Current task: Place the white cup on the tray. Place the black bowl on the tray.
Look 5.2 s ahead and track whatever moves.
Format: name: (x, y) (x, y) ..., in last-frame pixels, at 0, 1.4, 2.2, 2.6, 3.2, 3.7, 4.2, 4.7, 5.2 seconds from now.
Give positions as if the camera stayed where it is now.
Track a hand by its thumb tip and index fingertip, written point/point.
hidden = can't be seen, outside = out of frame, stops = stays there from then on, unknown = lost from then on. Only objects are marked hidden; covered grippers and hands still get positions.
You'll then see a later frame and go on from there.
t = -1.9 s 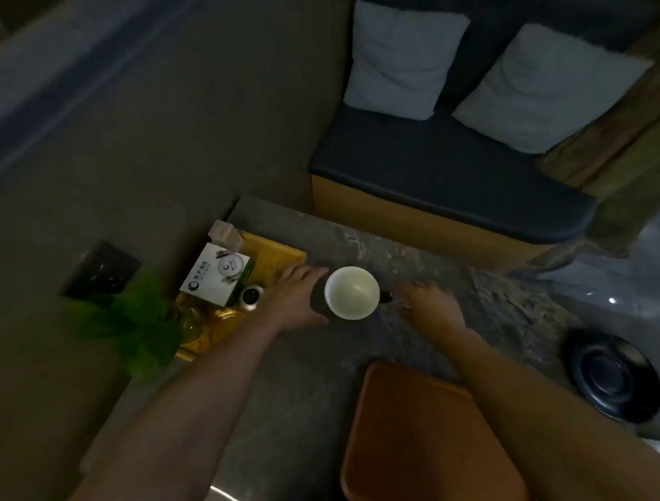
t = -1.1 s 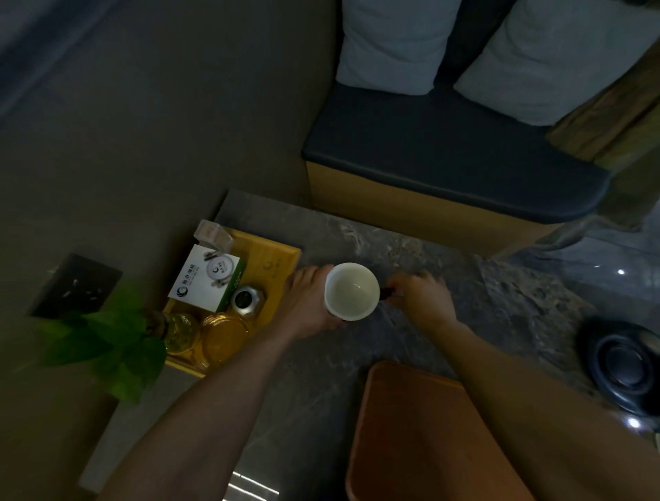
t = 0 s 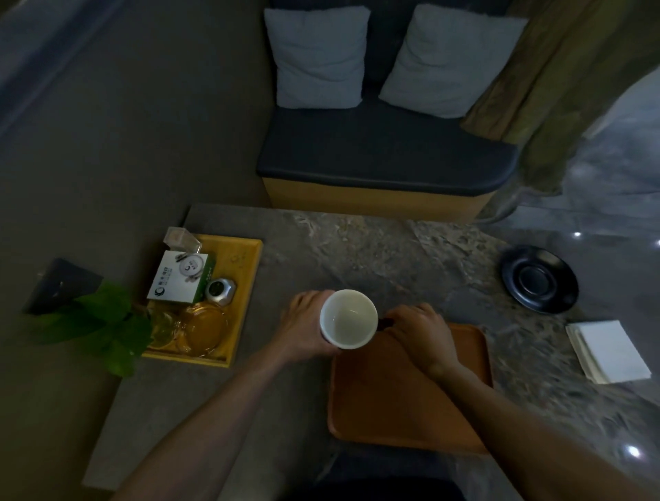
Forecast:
white cup with dark handle: (349, 319) (363, 339) stops
left hand: (350, 350)/(339, 293) (349, 359)/(349, 303) (343, 349)/(348, 314) (449, 399)/(441, 359) (498, 409)/(476, 371) (487, 342)/(473, 318) (487, 306)/(476, 273) (510, 306)/(495, 255) (523, 308)/(496, 254)
right hand: (385, 323)/(384, 319) (393, 359)/(394, 352) (419, 381)/(426, 377) (547, 431)/(545, 408) outside/(654, 444) (632, 385)/(626, 356) (589, 328)/(597, 292) (562, 315)/(578, 264) (561, 313)/(575, 264)

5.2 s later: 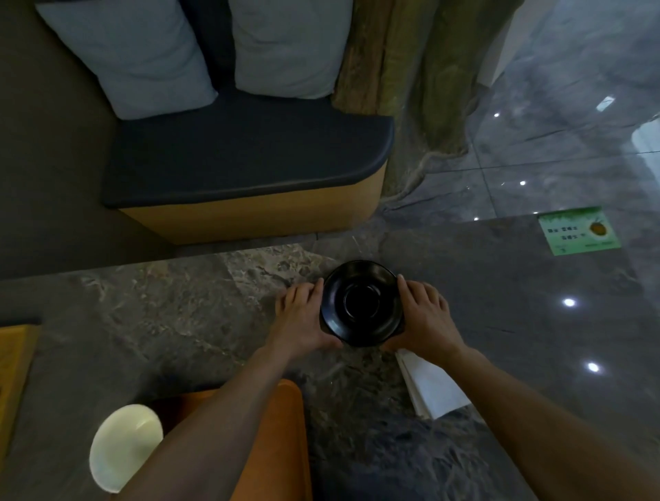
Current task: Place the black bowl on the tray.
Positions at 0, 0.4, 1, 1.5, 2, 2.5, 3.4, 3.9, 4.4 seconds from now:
shallow black bowl: (362, 303) (362, 301) (341, 332) (329, 413) outside outside outside (248, 479) (249, 472)
left hand: (346, 341)/(320, 278) (348, 340)/(324, 276) (324, 380)/(297, 293) (310, 472)/(279, 365) outside/(239, 481) outside outside/(199, 464) outside/(197, 448) outside/(198, 441)
right hand: (378, 345)/(399, 275) (379, 343)/(398, 272) (351, 388)/(389, 299) (343, 488)/(382, 364) outside/(340, 441) outside/(282, 485) outside/(291, 450) outside/(295, 426) outside/(292, 425)

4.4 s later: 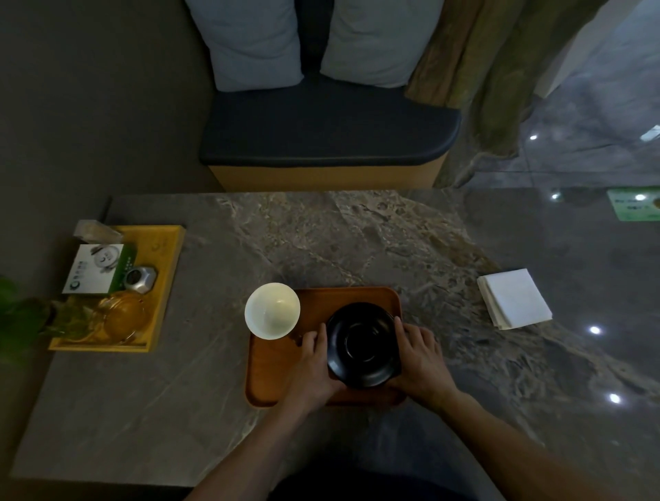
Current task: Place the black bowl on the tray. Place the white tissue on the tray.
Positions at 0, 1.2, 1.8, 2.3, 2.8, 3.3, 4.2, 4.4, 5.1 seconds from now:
folded white tissue: (515, 300) (515, 300) (515, 300) (515, 300) (511, 299) (511, 302) (435, 342) (387, 359) (269, 402)
left hand: (352, 380)/(321, 319) (349, 382)/(343, 341) (417, 363)/(406, 348) (493, 310)/(472, 297) (503, 296)/(486, 275) (497, 302)/(489, 291) (413, 316)/(408, 316) (359, 328)/(361, 333) (249, 374)/(255, 370)
right hand: (374, 375)/(398, 315) (390, 382)/(406, 339) (520, 402)/(522, 386) (562, 329)/(565, 318) (525, 312)/(535, 290) (524, 313)/(529, 299) (440, 325)/(441, 317) (397, 324)/(390, 327) (269, 418)/(287, 376)

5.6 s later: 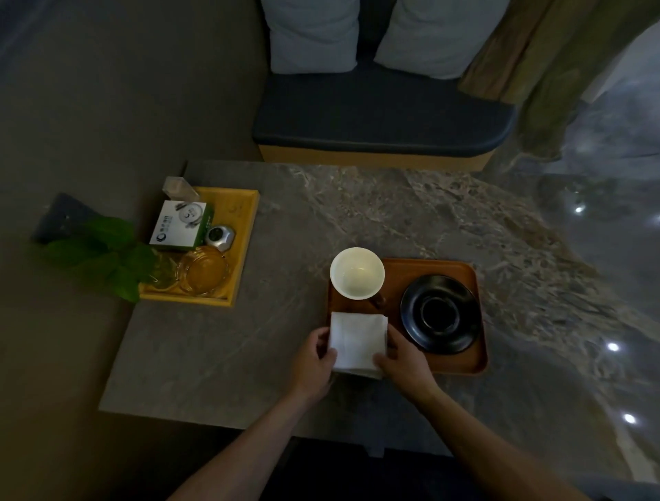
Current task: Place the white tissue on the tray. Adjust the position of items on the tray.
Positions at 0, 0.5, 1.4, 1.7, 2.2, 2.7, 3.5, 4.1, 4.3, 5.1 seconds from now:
folded white tissue: (358, 344) (357, 334) stops
left hand: (334, 348)/(330, 329) (340, 337)/(333, 320) (326, 323)/(321, 301) (328, 289)/(327, 249) (341, 291)/(350, 242) (343, 295)/(342, 246) (345, 297)/(338, 246) (348, 298)/(341, 249) (351, 298)/(346, 251) (358, 297)/(349, 251)
right hand: (374, 355)/(379, 320) (376, 341)/(381, 312) (383, 318)/(391, 297) (378, 301)/(382, 287) (378, 301)/(380, 292) (380, 294)/(380, 283) (389, 287)/(390, 285) (399, 279)/(394, 271) stops

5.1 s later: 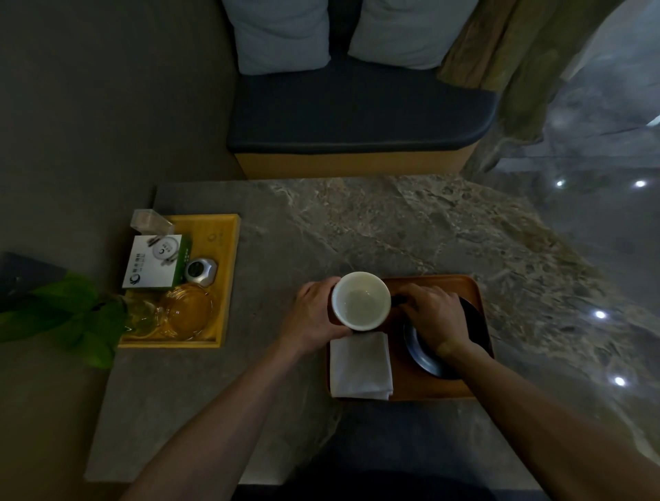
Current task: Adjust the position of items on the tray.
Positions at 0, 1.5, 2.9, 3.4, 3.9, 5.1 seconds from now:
shallow black bowl: (469, 329) (469, 329) (516, 344) (499, 336) (483, 336) (464, 336)
left hand: (358, 329)/(343, 278) (357, 339)/(328, 291) (429, 370)/(405, 322) (430, 369)/(408, 322) (425, 370)/(404, 323) (419, 368)/(404, 318)
right hand: (403, 302)/(396, 295) (408, 323)/(415, 297) (477, 372)/(482, 315) (476, 374)/(482, 315) (470, 375)/(478, 316) (466, 380)/(479, 325)

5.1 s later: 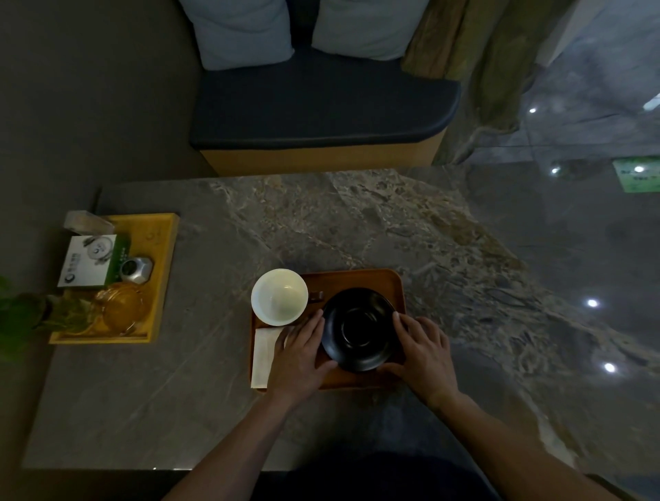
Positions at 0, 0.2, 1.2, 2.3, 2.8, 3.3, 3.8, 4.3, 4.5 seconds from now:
left hand: (336, 360)/(324, 312) (336, 359)/(324, 313) (335, 357)/(323, 313) (260, 410)/(254, 378) (242, 406)/(244, 361) (254, 395)/(259, 351) (257, 385)/(263, 350) (260, 380)/(264, 355) (262, 371)/(264, 350)
right hand: (379, 371)/(397, 317) (379, 371)/(397, 318) (382, 366)/(397, 313) (339, 401)/(341, 378) (300, 409)/(300, 366) (294, 398)/(292, 353) (299, 390)/(293, 353) (305, 387)/(298, 361) (296, 387)/(296, 358)

